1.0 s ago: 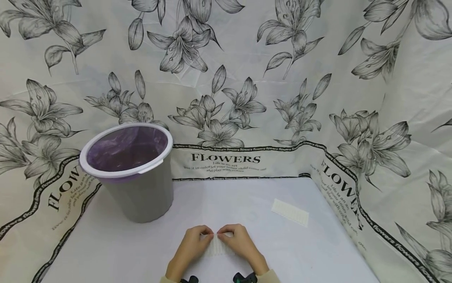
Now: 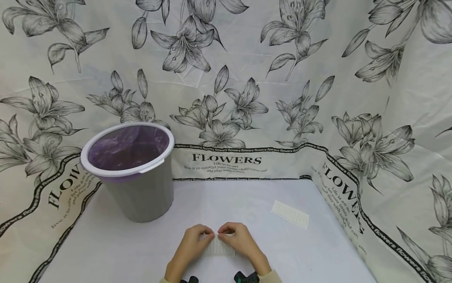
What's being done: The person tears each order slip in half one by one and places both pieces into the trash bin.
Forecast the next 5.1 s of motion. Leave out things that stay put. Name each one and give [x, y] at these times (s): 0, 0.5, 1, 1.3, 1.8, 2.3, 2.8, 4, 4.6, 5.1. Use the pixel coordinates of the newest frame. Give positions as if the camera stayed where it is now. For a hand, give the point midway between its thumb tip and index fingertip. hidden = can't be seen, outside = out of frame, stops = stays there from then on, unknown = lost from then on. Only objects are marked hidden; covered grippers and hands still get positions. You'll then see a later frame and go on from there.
white paper order slip: [218, 246] [218, 240] [217, 241] [216, 240] [217, 238] [219, 236] [220, 231] [219, 226] [219, 227] [218, 230]
left hand: [221, 233] [222, 231] [221, 230] [220, 229] [221, 227] [224, 224] [225, 219] stops
right hand: [225, 233] [227, 229] [225, 231] [225, 227] [228, 227] [230, 224] [230, 219] [229, 215] [229, 217] [228, 220]

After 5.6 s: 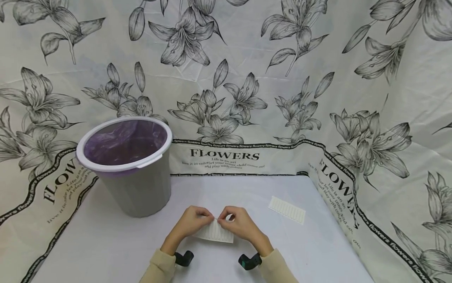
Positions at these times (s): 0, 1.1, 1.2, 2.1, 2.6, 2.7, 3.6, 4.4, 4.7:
white paper order slip: [215, 231] [211, 230] [212, 228] [212, 226] [212, 226] [212, 226] [222, 225] [226, 223] [222, 216]
white paper slip half: hidden hidden hidden hidden hidden hidden [200, 216] [182, 217] [172, 220]
left hand: [221, 218] [219, 216] [219, 215] [216, 215] [215, 214] [215, 214] [207, 207] [190, 204] [180, 207]
right hand: [226, 220] [225, 219] [225, 218] [228, 216] [228, 217] [228, 217] [232, 217] [235, 211] [231, 204]

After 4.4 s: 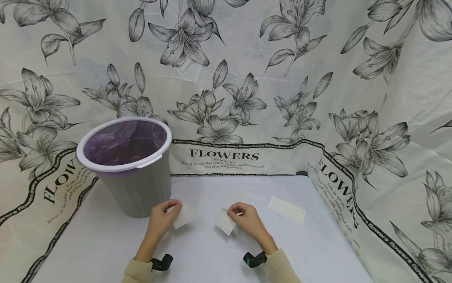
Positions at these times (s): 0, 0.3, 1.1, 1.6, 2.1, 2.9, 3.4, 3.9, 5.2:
white paper order slip: [226, 222] [222, 216] [202, 205] [190, 190] [174, 174] [148, 147] [145, 141] [145, 136] hidden
white paper slip half: [182, 217] [172, 220] [145, 228] [109, 216] [94, 185] [101, 146] [115, 152] [115, 152] hidden
left hand: [189, 204] [180, 207] [150, 215] [114, 203] [98, 176] [109, 140] [125, 145] [125, 145] [149, 165]
right hand: [235, 211] [230, 204] [207, 194] [196, 184] [183, 166] [153, 138] [151, 132] [152, 128] [170, 147]

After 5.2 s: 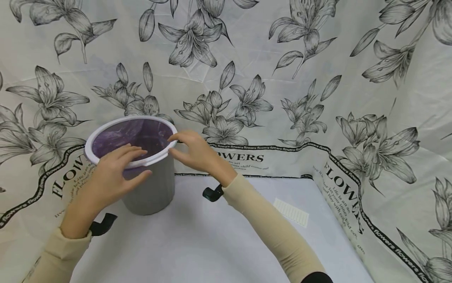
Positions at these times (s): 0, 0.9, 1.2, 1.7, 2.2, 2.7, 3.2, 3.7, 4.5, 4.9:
white paper order slip: [291, 212] [291, 212] [291, 212] [291, 212] [289, 210] [290, 211] [289, 211] [278, 214] [253, 226] [250, 227]
left hand: [155, 164] [208, 208] [223, 222] [243, 236] [253, 235] [252, 225] [249, 217] [249, 216] [250, 216] [254, 223]
right hand: [176, 146] [225, 197] [240, 205] [273, 209] [294, 208] [303, 207] [302, 212] [290, 215] [265, 226] [261, 229]

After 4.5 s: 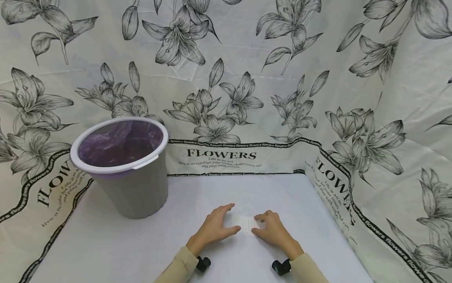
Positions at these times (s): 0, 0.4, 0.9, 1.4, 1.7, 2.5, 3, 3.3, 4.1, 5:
white paper order slip: [246, 225] [243, 226] [245, 227] [245, 226] [245, 226] [238, 237] [236, 240] [236, 239] [223, 242] [211, 246]
left hand: [244, 214] [249, 221] [246, 225] [247, 225] [248, 224] [238, 226] [240, 227] [239, 226] [227, 228] [216, 231]
right hand: [260, 223] [256, 226] [255, 226] [255, 227] [255, 226] [250, 227] [243, 228] [242, 225] [229, 228] [218, 230]

